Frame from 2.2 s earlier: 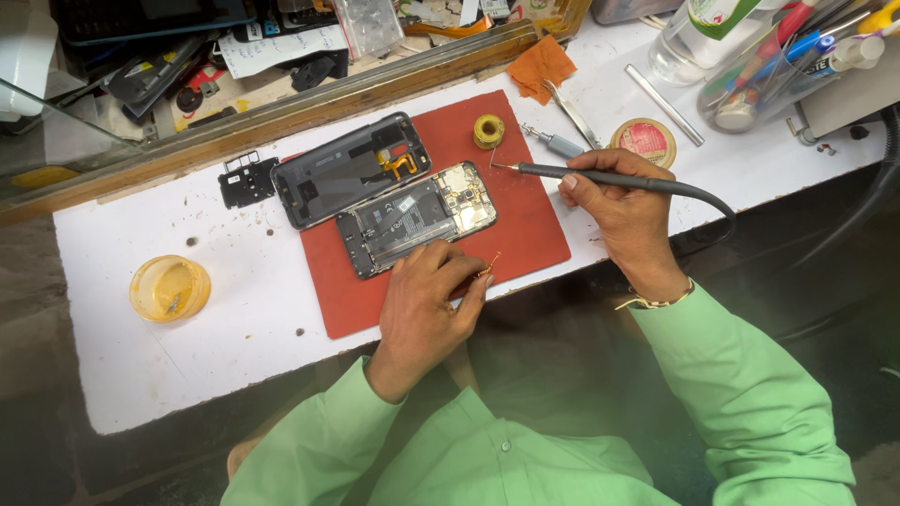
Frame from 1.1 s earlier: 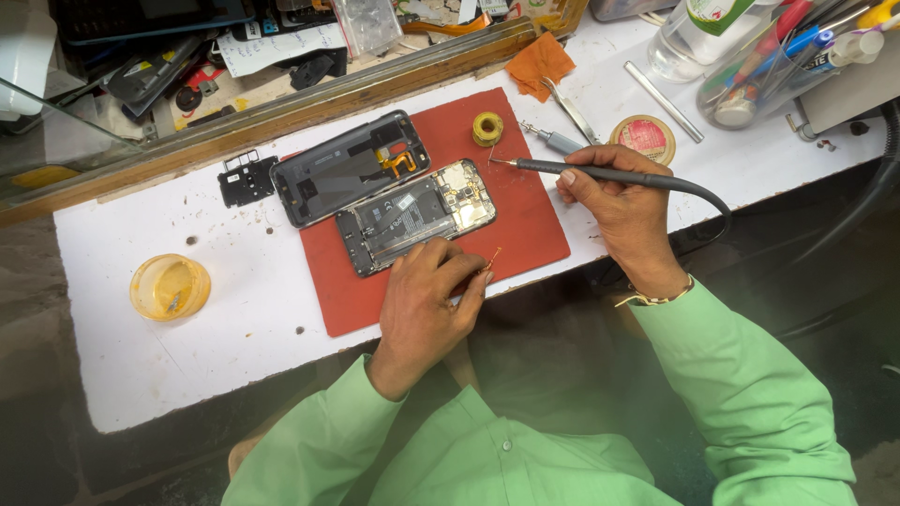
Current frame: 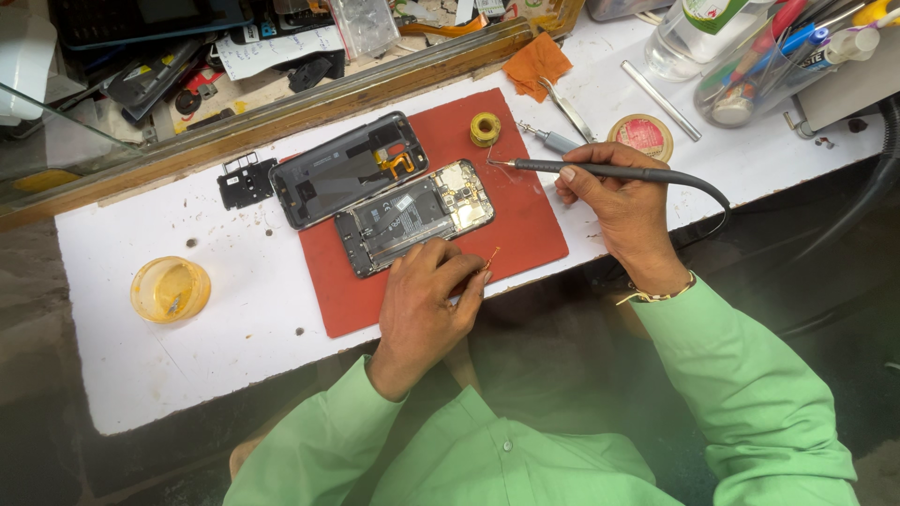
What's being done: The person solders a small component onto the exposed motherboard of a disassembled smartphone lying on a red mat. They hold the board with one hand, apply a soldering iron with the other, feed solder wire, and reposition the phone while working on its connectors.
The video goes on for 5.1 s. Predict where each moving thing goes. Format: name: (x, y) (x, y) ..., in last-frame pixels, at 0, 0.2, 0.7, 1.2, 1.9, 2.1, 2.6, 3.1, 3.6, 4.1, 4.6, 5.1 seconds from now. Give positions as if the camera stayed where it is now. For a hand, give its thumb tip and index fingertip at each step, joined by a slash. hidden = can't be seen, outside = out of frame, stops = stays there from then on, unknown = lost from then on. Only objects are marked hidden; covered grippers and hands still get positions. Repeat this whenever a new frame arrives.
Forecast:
dark grey soldering iron: (596, 170) (597, 170) (619, 252) (602, 263) stops
right hand: (566, 170)/(567, 160) (568, 171)/(568, 161) (597, 252)/(604, 237) (573, 264)/(578, 252) (568, 263)/(573, 251) (568, 263)/(573, 251) (567, 263)/(572, 251) (569, 261)/(574, 249) (567, 264)/(572, 252) (566, 265)/(572, 252) (567, 265)/(573, 252) (573, 260)/(576, 250)

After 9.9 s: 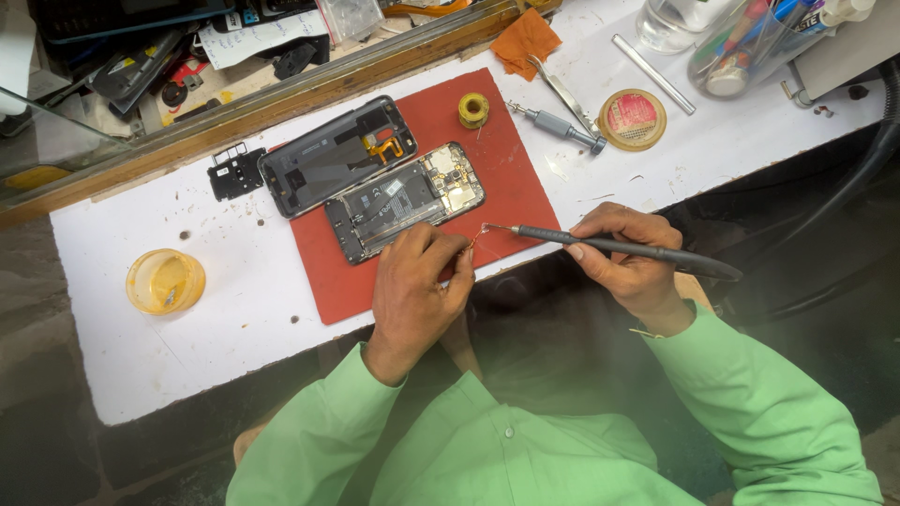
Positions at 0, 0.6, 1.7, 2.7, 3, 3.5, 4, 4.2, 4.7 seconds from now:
thin orange wire: (471, 243) (471, 243) (463, 237) (463, 234) (463, 234) (463, 234) (463, 234) (463, 234) (447, 222)
left hand: (469, 254)/(465, 249) (471, 253)/(466, 248) (458, 242)/(447, 246) (459, 238)/(449, 242) unknown

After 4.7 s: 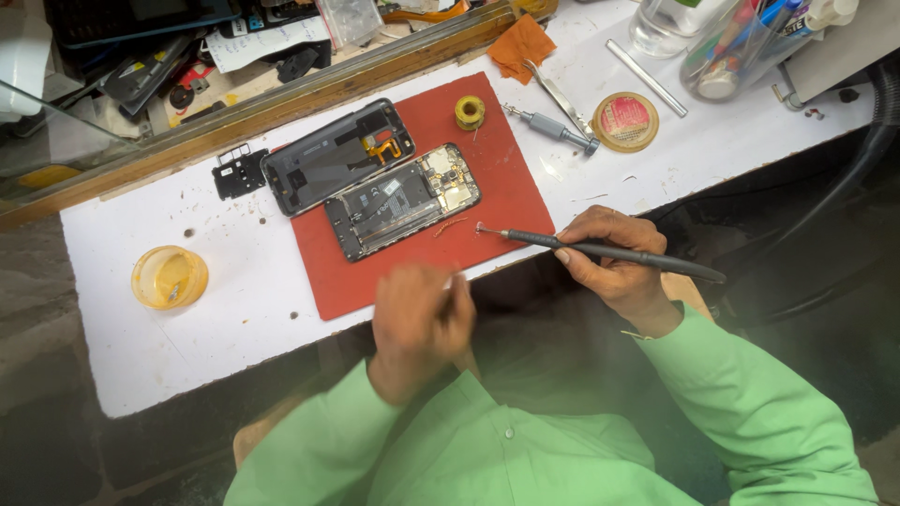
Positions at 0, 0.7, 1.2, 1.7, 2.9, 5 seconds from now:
thin orange wire: (447, 226) (447, 226) (447, 226) (445, 229) (465, 241) (465, 240)
left hand: (467, 285)/(458, 281) (413, 300)/(415, 293) (420, 330)/(415, 323) (447, 241)/(436, 227) (460, 248)/(454, 252) (457, 248)/(453, 252)

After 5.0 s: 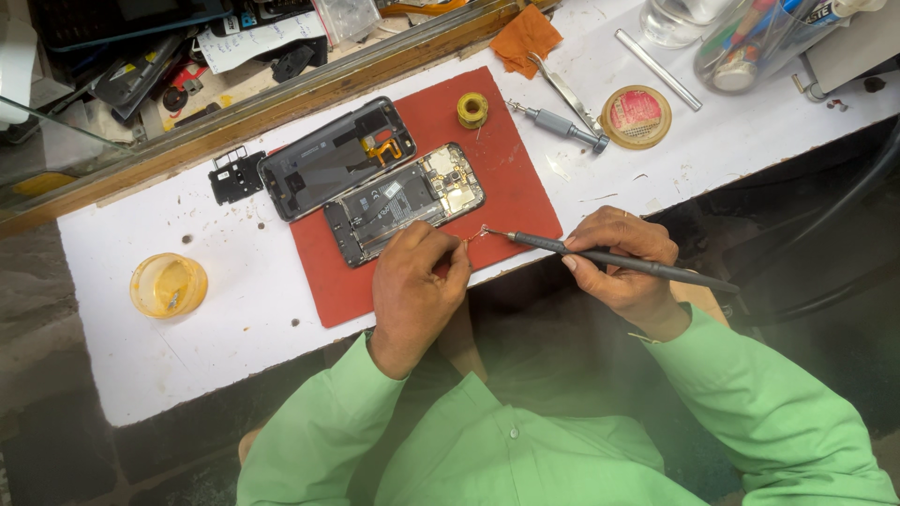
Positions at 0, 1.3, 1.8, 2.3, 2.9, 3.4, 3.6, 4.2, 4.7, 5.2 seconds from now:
dark grey soldering iron: (598, 256) (598, 256) (598, 257) (602, 252) (608, 239) (611, 234) (611, 234) (611, 233) (609, 234) (599, 250)
left hand: (461, 247)/(457, 251) (462, 247)/(458, 253) (462, 248)/(458, 254) (463, 244)/(454, 252) (457, 238)/(449, 238) (457, 237)/(454, 223) (459, 239)/(455, 230) (456, 234)/(452, 226) (461, 238)/(460, 228) (468, 241)/(462, 235)
right hand: (566, 259)/(571, 244) (568, 259)/(573, 244) (566, 259)/(571, 246) (569, 253)/(577, 241) (582, 242)/(588, 227) (586, 237)/(593, 221) (584, 236)/(591, 221) (586, 236)/(592, 221) (582, 238)/(588, 223) (569, 251)/(576, 240)

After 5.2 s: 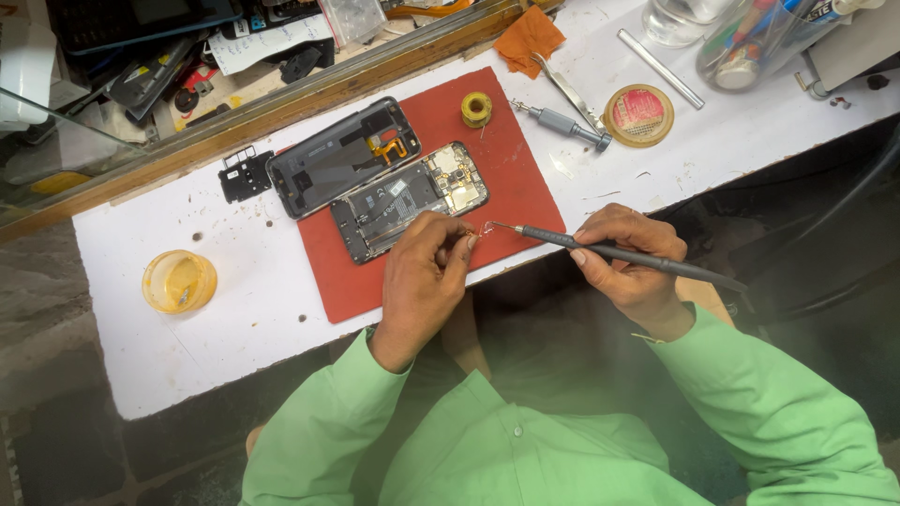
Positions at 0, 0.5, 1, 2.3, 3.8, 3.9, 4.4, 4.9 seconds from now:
dark grey soldering iron: (605, 250) (600, 258) (598, 258) (598, 260) (592, 264) stops
right hand: (574, 251)/(581, 239) (567, 258)/(573, 243) (565, 260)/(573, 245) stops

